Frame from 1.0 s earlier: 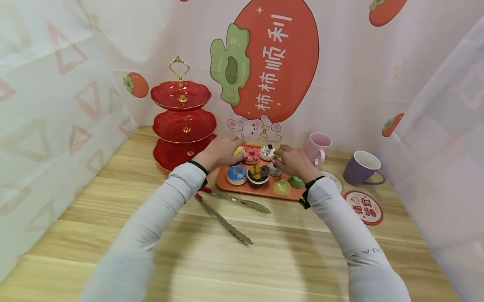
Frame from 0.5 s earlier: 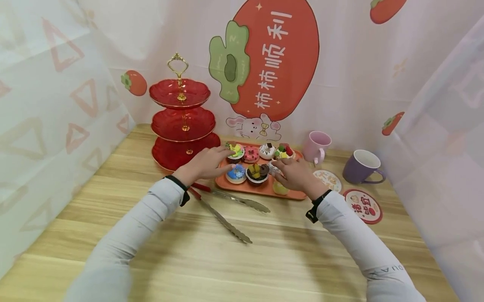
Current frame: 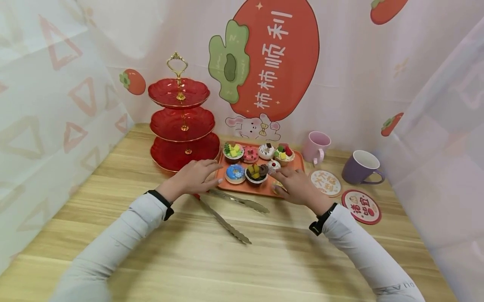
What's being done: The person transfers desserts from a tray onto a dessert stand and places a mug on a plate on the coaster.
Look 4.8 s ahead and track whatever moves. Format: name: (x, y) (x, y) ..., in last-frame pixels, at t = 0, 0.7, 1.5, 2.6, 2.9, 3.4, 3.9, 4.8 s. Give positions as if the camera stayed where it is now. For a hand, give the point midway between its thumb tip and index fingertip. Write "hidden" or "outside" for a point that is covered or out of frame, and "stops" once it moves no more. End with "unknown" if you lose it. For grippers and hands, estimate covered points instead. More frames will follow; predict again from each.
metal tongs with red handles: (223, 207) (223, 207) (221, 207) (218, 210) (220, 206) (220, 206) (223, 205) (222, 192)
left hand: (218, 174) (198, 189) (198, 195) (196, 196) (196, 197) (197, 199) (198, 201) (196, 195)
right hand: (269, 182) (268, 202) (272, 213) (274, 208) (277, 206) (278, 207) (279, 211) (297, 195)

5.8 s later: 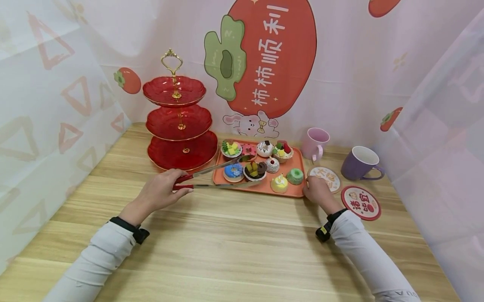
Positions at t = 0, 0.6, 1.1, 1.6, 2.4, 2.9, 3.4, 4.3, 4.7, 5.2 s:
metal tongs with red handles: (209, 178) (209, 178) (211, 178) (214, 178) (215, 178) (215, 177) (197, 165) (172, 163) stops
chocolate tart with orange fruit: (255, 171) (255, 171) (255, 171) (255, 171) (255, 170) (257, 169) (237, 151) (205, 143) (203, 142) (202, 141)
left hand: (184, 186) (185, 186) (190, 186) (194, 186) (193, 186) (194, 185) (175, 177) (148, 175) (148, 174) (153, 171)

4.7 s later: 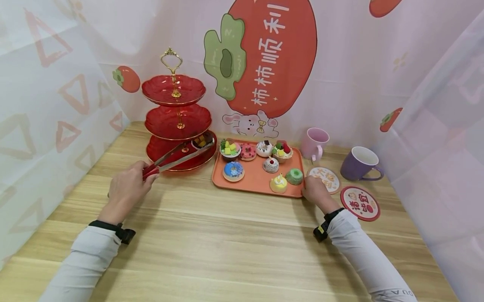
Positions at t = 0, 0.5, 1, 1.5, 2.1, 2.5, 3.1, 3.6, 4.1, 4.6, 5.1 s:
metal tongs with red handles: (170, 160) (172, 158) (172, 158) (170, 159) (168, 163) (164, 167) (157, 174) (158, 176) (162, 175) (169, 172) (184, 168)
left hand: (146, 173) (151, 171) (153, 171) (151, 171) (150, 177) (147, 182) (139, 190) (138, 192) (142, 191) (150, 189) (164, 183)

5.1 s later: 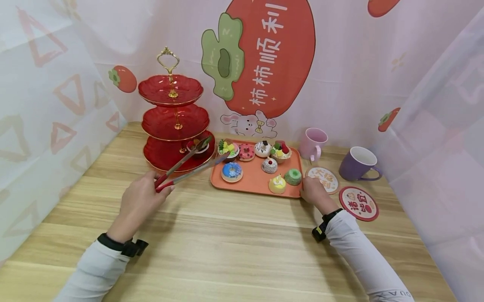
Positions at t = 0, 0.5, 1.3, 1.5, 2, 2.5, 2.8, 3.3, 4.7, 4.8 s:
metal tongs with red handles: (181, 169) (191, 166) (201, 162) (201, 162) (201, 164) (201, 163) (200, 163) (190, 165) (153, 173) (151, 173)
tart with green and yellow fruit: (228, 149) (228, 149) (228, 149) (228, 149) (228, 149) (228, 149) (228, 149) (220, 149) (190, 152) (187, 152)
left hand: (161, 184) (169, 182) (180, 175) (181, 175) (181, 176) (181, 176) (179, 176) (170, 180) (134, 189) (131, 189)

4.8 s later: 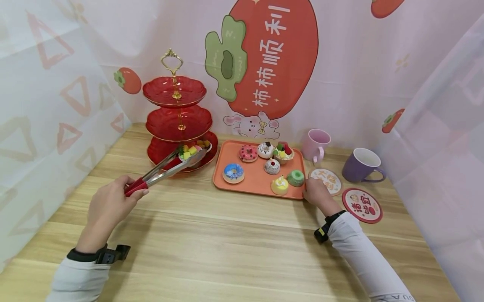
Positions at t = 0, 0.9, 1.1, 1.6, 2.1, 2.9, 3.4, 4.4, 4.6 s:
metal tongs with red handles: (154, 174) (140, 172) (141, 170) (142, 169) (139, 169) (141, 168) (140, 168) (133, 173) (133, 174)
tart with green and yellow fruit: (191, 153) (171, 151) (169, 149) (167, 147) stops
left hand: (135, 189) (121, 187) (122, 186) (124, 183) (121, 184) (123, 182) (122, 183) (113, 192) (110, 194)

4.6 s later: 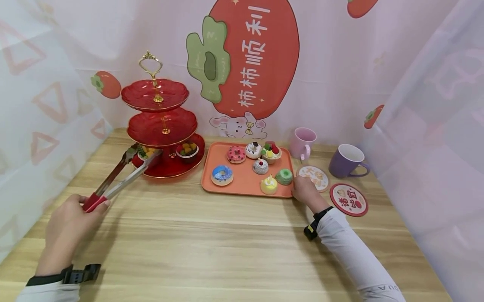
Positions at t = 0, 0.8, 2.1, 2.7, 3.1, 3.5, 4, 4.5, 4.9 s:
metal tongs with red handles: (116, 182) (120, 188) (118, 185) (110, 189) (120, 192) (130, 195) (157, 187) (178, 180) (192, 172)
tart with green and yellow fruit: (148, 153) (160, 157) (153, 156) stops
left hand: (91, 204) (91, 211) (93, 207) (82, 212) (89, 216) (101, 217) (132, 207) (154, 197) (168, 187)

